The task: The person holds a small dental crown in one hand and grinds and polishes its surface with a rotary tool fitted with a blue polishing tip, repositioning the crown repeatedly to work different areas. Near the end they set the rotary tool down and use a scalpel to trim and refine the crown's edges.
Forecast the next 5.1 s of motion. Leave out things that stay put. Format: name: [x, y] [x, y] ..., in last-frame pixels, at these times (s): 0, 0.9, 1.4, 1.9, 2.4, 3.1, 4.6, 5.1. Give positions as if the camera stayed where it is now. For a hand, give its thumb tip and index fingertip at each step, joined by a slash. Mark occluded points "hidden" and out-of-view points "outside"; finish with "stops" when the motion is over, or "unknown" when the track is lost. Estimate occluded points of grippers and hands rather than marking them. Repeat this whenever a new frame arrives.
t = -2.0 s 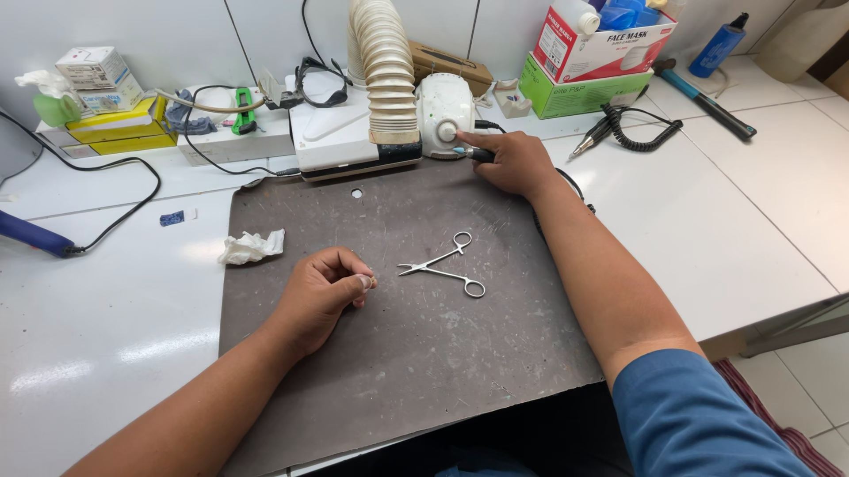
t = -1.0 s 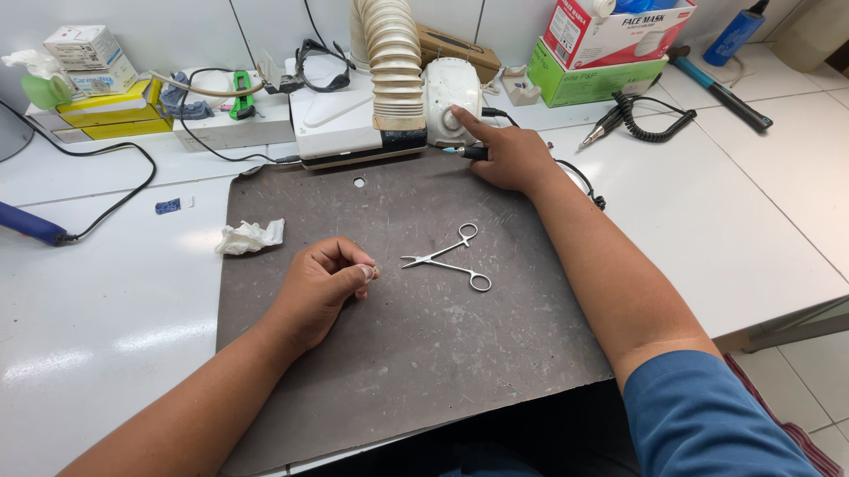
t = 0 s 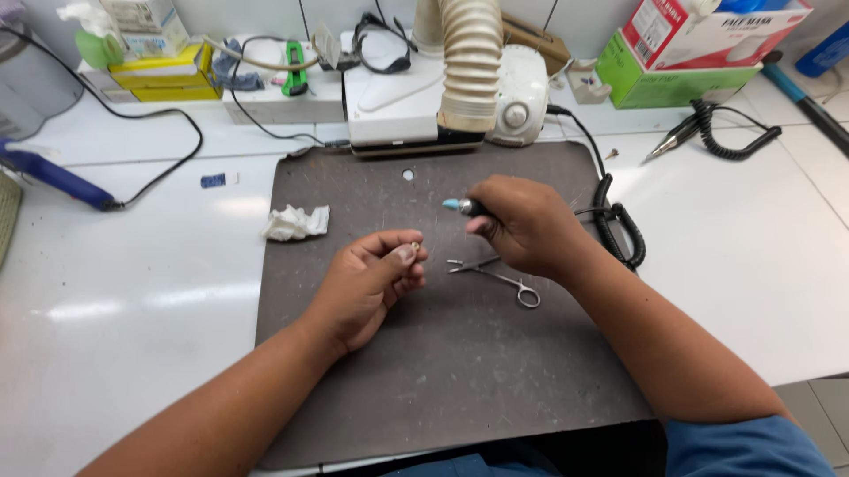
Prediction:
small beige dental crown: [415, 246] [413, 288] [426, 282] [419, 263] [419, 257] [417, 257] [397, 262] [399, 262]
black rotary handpiece with blue polishing tip: [478, 208] [454, 274] [469, 265] [464, 256] [461, 246] [457, 245] [440, 250] [439, 252]
left hand: [402, 248]/[413, 239] [406, 294]/[406, 285] [417, 280]/[429, 280] [413, 266]/[422, 263] [412, 262]/[421, 258] [409, 260]/[416, 256] [391, 269]/[384, 262] [393, 269]/[386, 260]
right hand: [460, 224]/[471, 203] [407, 302]/[467, 274] [419, 289]/[471, 261] [419, 274]/[473, 258] [420, 272]/[475, 253] [415, 270]/[470, 252] [396, 275]/[455, 255] [398, 275]/[453, 254]

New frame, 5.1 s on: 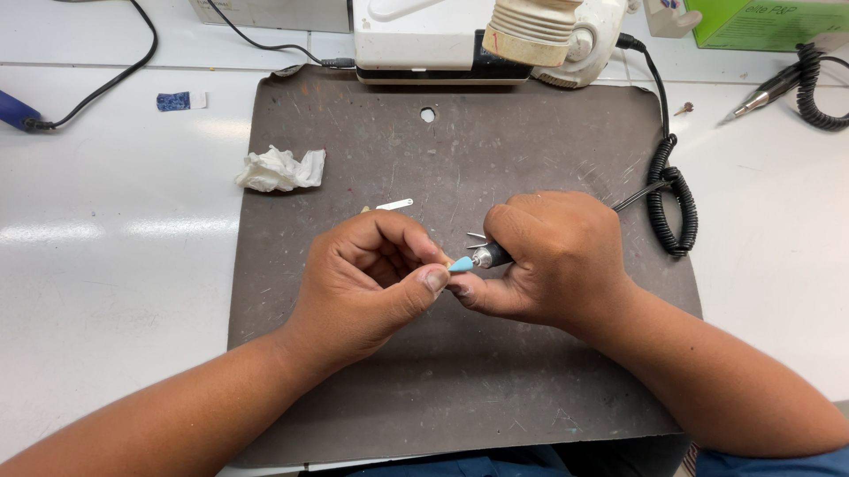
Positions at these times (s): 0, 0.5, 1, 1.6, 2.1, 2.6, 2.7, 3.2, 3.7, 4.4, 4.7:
small beige dental crown: [447, 266] [449, 266] [445, 266] [440, 267] [442, 268] [407, 262] [404, 250] hidden hidden [428, 248] [430, 247]
black rotary handpiece with blue polishing tip: [497, 253] [500, 253] [497, 250] [493, 255] [493, 254] [481, 245] [478, 255] [454, 251] [450, 254] [489, 260] [492, 261]
left hand: [439, 275]/[430, 262] [441, 276]/[431, 266] [436, 276]/[427, 263] [435, 281]/[423, 269] [432, 277]/[424, 264] [391, 265]/[388, 246] [388, 255]/[387, 231] [382, 210]/[366, 192] [383, 213]/[371, 190] [419, 252]/[414, 232] [416, 250]/[417, 225]
right hand: [443, 281]/[512, 254] [443, 278]/[518, 255] [442, 278]/[514, 254] [436, 285]/[510, 258] [437, 281]/[513, 257] [437, 279]/[503, 247] [440, 278]/[464, 229] [432, 256]/[435, 241] [440, 253]/[431, 240] [444, 254]/[441, 249] [441, 259]/[448, 244]

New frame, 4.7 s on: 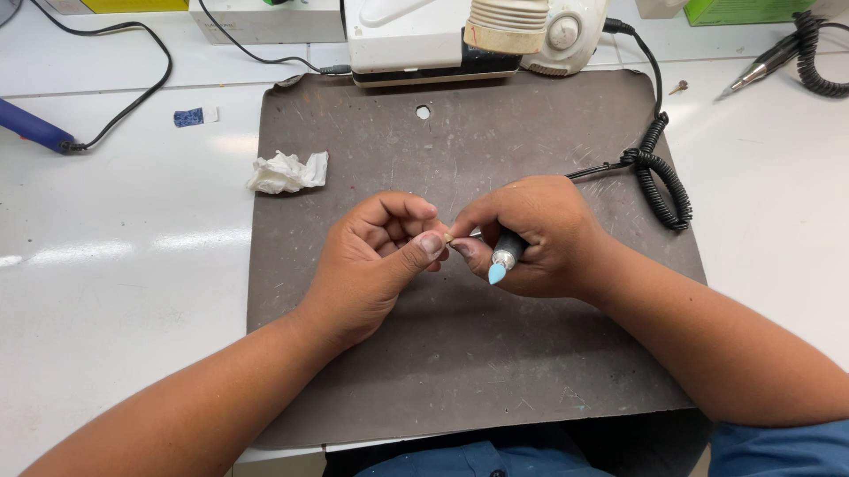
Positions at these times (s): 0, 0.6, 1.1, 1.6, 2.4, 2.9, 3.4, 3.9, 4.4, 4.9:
small beige dental crown: [447, 237] [452, 235] [452, 240] [453, 247] [454, 257] [455, 256] [456, 254] [452, 250] [423, 242] hidden
black rotary handpiece with blue polishing tip: [509, 246] [516, 242] [515, 243] [518, 249] [505, 233] [504, 234] [506, 231] [503, 229] [488, 238] [455, 252]
left hand: [434, 241]/[433, 218] [446, 248]/[450, 235] [449, 259]/[448, 244] [443, 250]/[451, 244] [448, 272]/[450, 265] [447, 268]/[449, 266] [449, 267]/[448, 264] [446, 263]/[448, 261] [412, 253]/[419, 251] [373, 228]/[375, 220]
right hand: [459, 248]/[465, 233] [466, 238]/[473, 232] [460, 249]/[473, 226] [457, 247]/[456, 228] [449, 283]/[531, 230] [449, 286]/[532, 232] [450, 279]/[535, 228] [446, 277]/[534, 226] [450, 265]/[479, 219] [441, 251]/[430, 224]

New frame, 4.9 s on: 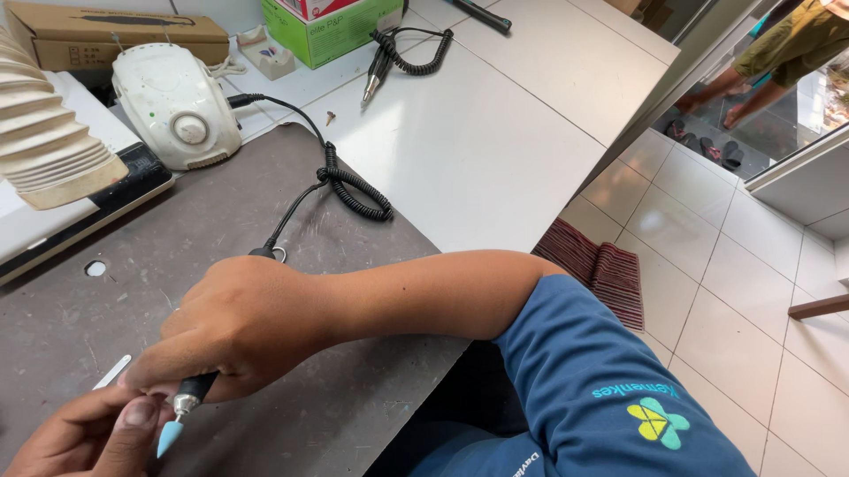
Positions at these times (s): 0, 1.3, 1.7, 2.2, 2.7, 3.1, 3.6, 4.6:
black rotary handpiece with blue polishing tip: [198, 386] [217, 338] [209, 351] [208, 353] [202, 353] [201, 353] [197, 357] [190, 365]
left hand: [136, 407]/[137, 396] [153, 429]/[146, 411] [162, 432]/[143, 416] [158, 425]/[139, 412] [151, 422]/[139, 410] [154, 421]/[141, 406] [151, 422]/[137, 407] [143, 422]/[131, 411]
right hand: [190, 391]/[135, 389] [178, 420]/[235, 320] [168, 441]/[242, 326] [164, 437]/[246, 326] [159, 438]/[232, 329] [161, 437]/[237, 332] [156, 437]/[230, 338] [145, 439]/[225, 345]

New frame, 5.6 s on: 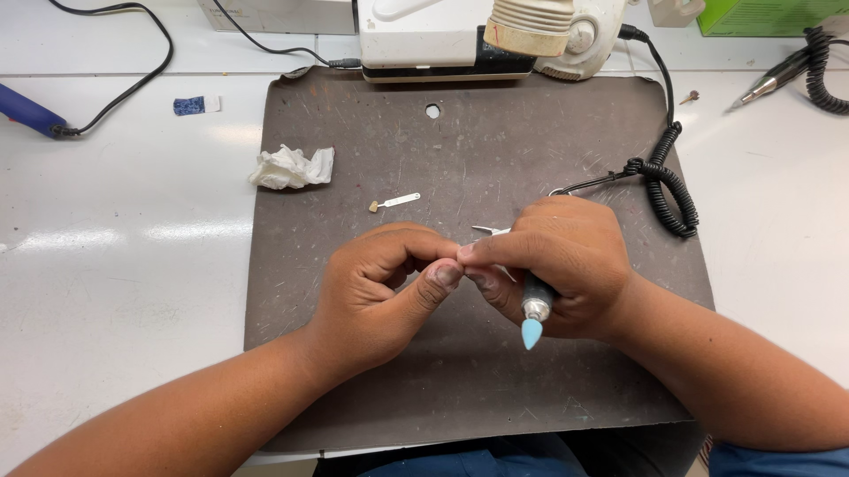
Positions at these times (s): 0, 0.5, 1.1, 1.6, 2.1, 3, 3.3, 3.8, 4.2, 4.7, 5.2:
small beige dental crown: [463, 261] [465, 263] [466, 265] [463, 271] [466, 270] [466, 265] [447, 235] [458, 253] [455, 265] [459, 294] [460, 296]
black rotary handpiece with blue polishing tip: [537, 291] [535, 266] [536, 261] [516, 249] [516, 250] [516, 245] [515, 253] [531, 274] [527, 276] [509, 269] [510, 272]
left hand: [454, 273]/[466, 268] [459, 281]/[459, 256] [460, 280]/[461, 263] [460, 283]/[456, 273] [460, 281]/[459, 271] [453, 278]/[459, 267] [436, 241]/[447, 242] [452, 262]/[465, 253] [451, 280]/[454, 269] [462, 311]/[449, 296] [462, 310]/[451, 296]
right hand: [470, 271]/[470, 253] [473, 275]/[481, 257] [471, 274]/[483, 251] [461, 288]/[528, 246] [461, 287]/[532, 249] [460, 285]/[531, 250] [454, 251]/[480, 219] [461, 263]/[468, 248] [463, 273]/[476, 241] [454, 328]/[525, 267] [455, 325]/[525, 275]

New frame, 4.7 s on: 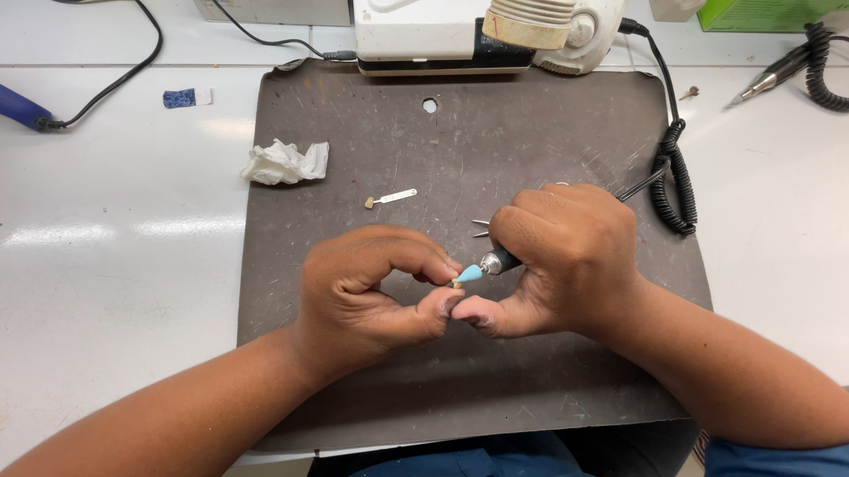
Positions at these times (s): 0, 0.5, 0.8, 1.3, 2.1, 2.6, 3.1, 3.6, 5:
small beige dental crown: [455, 282] [456, 284] [460, 284] [457, 282] [459, 280] [456, 277] [453, 269] [453, 276] [470, 265]
black rotary handpiece with blue polishing tip: [505, 257] [506, 261] [506, 265] [507, 257] [510, 254] [509, 254] [516, 245] [507, 254] [546, 281]
left hand: [458, 299]/[445, 284] [458, 298]/[447, 284] [461, 302]/[450, 288] [458, 291]/[449, 276] [463, 290]/[444, 277] [462, 290]/[444, 276] [457, 282]/[441, 271] [462, 284]/[441, 271] [463, 280]/[465, 271]
right hand: [449, 316]/[521, 256] [451, 314]/[522, 264] [452, 317]/[523, 264] [452, 309]/[530, 257] [452, 309]/[550, 251] [449, 305]/[545, 248] [448, 296]/[550, 246] [449, 301]/[545, 253] [478, 272]/[486, 261]

